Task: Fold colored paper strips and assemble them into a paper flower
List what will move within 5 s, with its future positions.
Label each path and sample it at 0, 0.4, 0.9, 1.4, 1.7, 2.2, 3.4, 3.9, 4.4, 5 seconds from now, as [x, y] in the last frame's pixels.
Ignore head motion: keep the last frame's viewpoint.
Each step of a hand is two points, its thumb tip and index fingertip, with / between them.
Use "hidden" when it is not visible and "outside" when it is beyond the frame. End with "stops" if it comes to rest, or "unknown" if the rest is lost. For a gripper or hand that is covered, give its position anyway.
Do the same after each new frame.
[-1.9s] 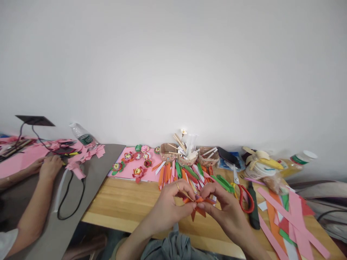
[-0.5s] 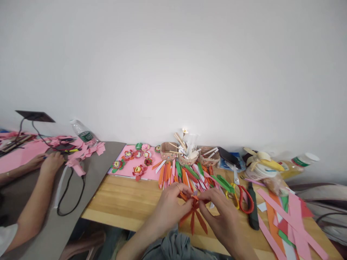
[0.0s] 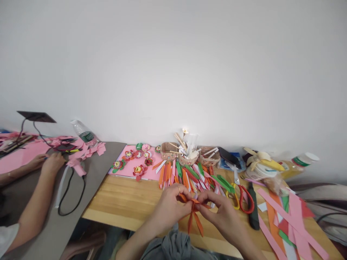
orange and lilac paper flower: [194, 206] [194, 206] [193, 204] [191, 195] [191, 192] [191, 189] [192, 191] [191, 186] [190, 191] [195, 195]
left hand: [190, 203]/[191, 203] [189, 201]/[191, 202] [190, 199]/[189, 200] [188, 191]/[189, 189] [188, 193]/[190, 194] [187, 191]/[189, 192] [189, 189]/[188, 190] [185, 186]/[187, 189] [185, 190]/[185, 191] [194, 192]/[190, 190]
right hand: [196, 203]/[197, 206] [196, 201]/[195, 202] [198, 197]/[196, 200] [200, 194]/[197, 193] [194, 195]/[191, 194] [198, 192]/[195, 195] [202, 192]/[199, 196] [204, 196]/[199, 197] [203, 194]/[199, 194] [196, 190]/[194, 185]

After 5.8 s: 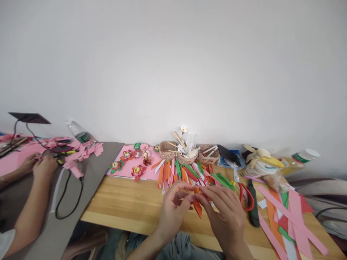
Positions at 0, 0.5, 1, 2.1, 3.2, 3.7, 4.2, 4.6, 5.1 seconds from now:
orange and lilac paper flower: [196, 198] [195, 208] [198, 212] [194, 208] [195, 209] [194, 200] stops
left hand: [193, 194]/[192, 190] [191, 196]/[193, 197] [197, 205]/[194, 201] [192, 198]/[191, 198] [189, 192]/[193, 189] [191, 192]/[192, 195] [187, 187]/[188, 191] [183, 190]/[186, 195] [181, 188]/[183, 192]
right hand: [200, 191]/[198, 190] [195, 199]/[203, 204] [198, 202]/[203, 207] [200, 200]/[196, 201] [200, 198]/[198, 202] [201, 195]/[201, 205] [196, 200]/[203, 217] [196, 201]/[202, 217] [203, 192]/[200, 185]

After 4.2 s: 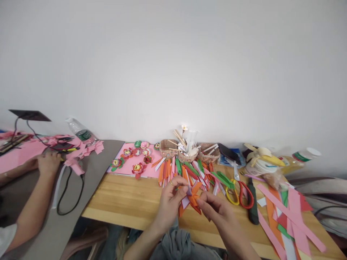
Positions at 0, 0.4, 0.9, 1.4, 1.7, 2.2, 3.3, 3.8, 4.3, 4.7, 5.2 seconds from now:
orange and lilac paper flower: [193, 197] [192, 198] [193, 196] [191, 199] [195, 200] [194, 199] [193, 208] [193, 211] [192, 208] stops
left hand: [188, 185]/[189, 189] [184, 187]/[186, 192] [182, 185]/[183, 189] [183, 188]/[192, 193] [193, 199]/[200, 197] [193, 200]/[195, 202] [197, 196]/[191, 199] [196, 203]/[192, 200] [191, 202]/[192, 198] [192, 201]/[191, 201] [194, 199]/[191, 204]
right hand: [197, 197]/[203, 214] [196, 198]/[202, 214] [203, 190]/[201, 183] [200, 195]/[195, 188] [203, 196]/[198, 188] [201, 198]/[195, 191] [196, 197]/[200, 206] [196, 200]/[196, 205] [197, 200]/[193, 200] [198, 201]/[196, 203] [199, 202]/[196, 205]

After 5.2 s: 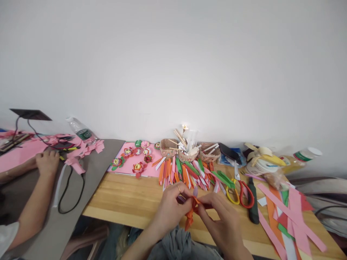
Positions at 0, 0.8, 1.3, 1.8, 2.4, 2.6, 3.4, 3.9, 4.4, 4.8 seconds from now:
orange and lilac paper flower: [194, 205] [192, 193] [191, 195] [190, 193] [186, 190] [188, 193] [189, 185] [188, 193] [190, 197] [191, 193]
left hand: [194, 199]/[192, 203] [189, 186]/[189, 187] [186, 181]/[185, 187] [182, 180]/[182, 185] [183, 178]/[179, 181] [184, 181]/[183, 183] [188, 192]/[183, 179] [182, 183]/[184, 186] [191, 185]/[193, 178] [191, 184]/[190, 183]
right hand: [200, 202]/[197, 204] [203, 194]/[203, 199] [194, 199]/[196, 212] [191, 199]/[196, 214] [201, 186]/[200, 180] [195, 184]/[194, 185] [193, 188]/[188, 196] [200, 200]/[195, 192] [200, 197]/[194, 194] [197, 198]/[193, 198]

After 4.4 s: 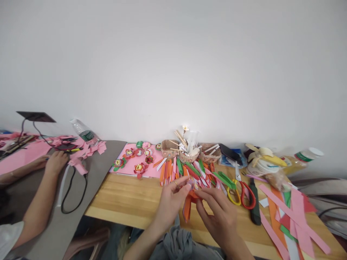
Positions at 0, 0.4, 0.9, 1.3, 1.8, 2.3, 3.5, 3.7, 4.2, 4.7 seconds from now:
orange and lilac paper flower: [190, 196] [191, 192] [191, 192] [192, 190] [190, 191] [188, 191] [196, 197] stops
left hand: [191, 184]/[193, 178] [191, 183]/[190, 183] [188, 182]/[187, 183] [188, 182]/[189, 183] [186, 181]/[186, 182] [184, 176]/[183, 177] [197, 193]/[192, 182] [195, 195]/[196, 187] [194, 195]/[194, 193] [194, 194]/[193, 192]
right hand: [200, 196]/[194, 193] [197, 197]/[193, 197] [196, 202]/[191, 202] [203, 196]/[198, 186] [198, 198]/[190, 197] [204, 195]/[200, 186] [207, 189]/[204, 182] [199, 191]/[195, 186] [201, 191]/[198, 188] [201, 191]/[199, 190]

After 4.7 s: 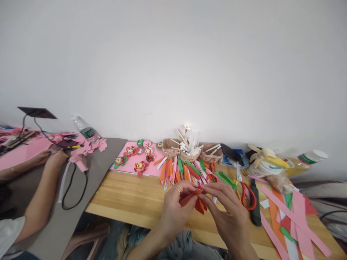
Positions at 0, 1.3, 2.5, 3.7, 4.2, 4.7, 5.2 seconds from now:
orange and lilac paper flower: [198, 198] [200, 211] [200, 210] [197, 197] [194, 197] [188, 200] [191, 218]
left hand: [195, 195]/[195, 192] [203, 204]/[194, 200] [198, 204]/[196, 203] [193, 188]/[193, 191] [190, 184]/[188, 186] [192, 185]/[189, 188] [200, 198]/[197, 205]
right hand: [203, 192]/[201, 190] [201, 201]/[203, 205] [205, 202]/[202, 204] [202, 192]/[204, 205] [201, 196]/[207, 209] [214, 192]/[220, 210] [191, 197]/[187, 202]

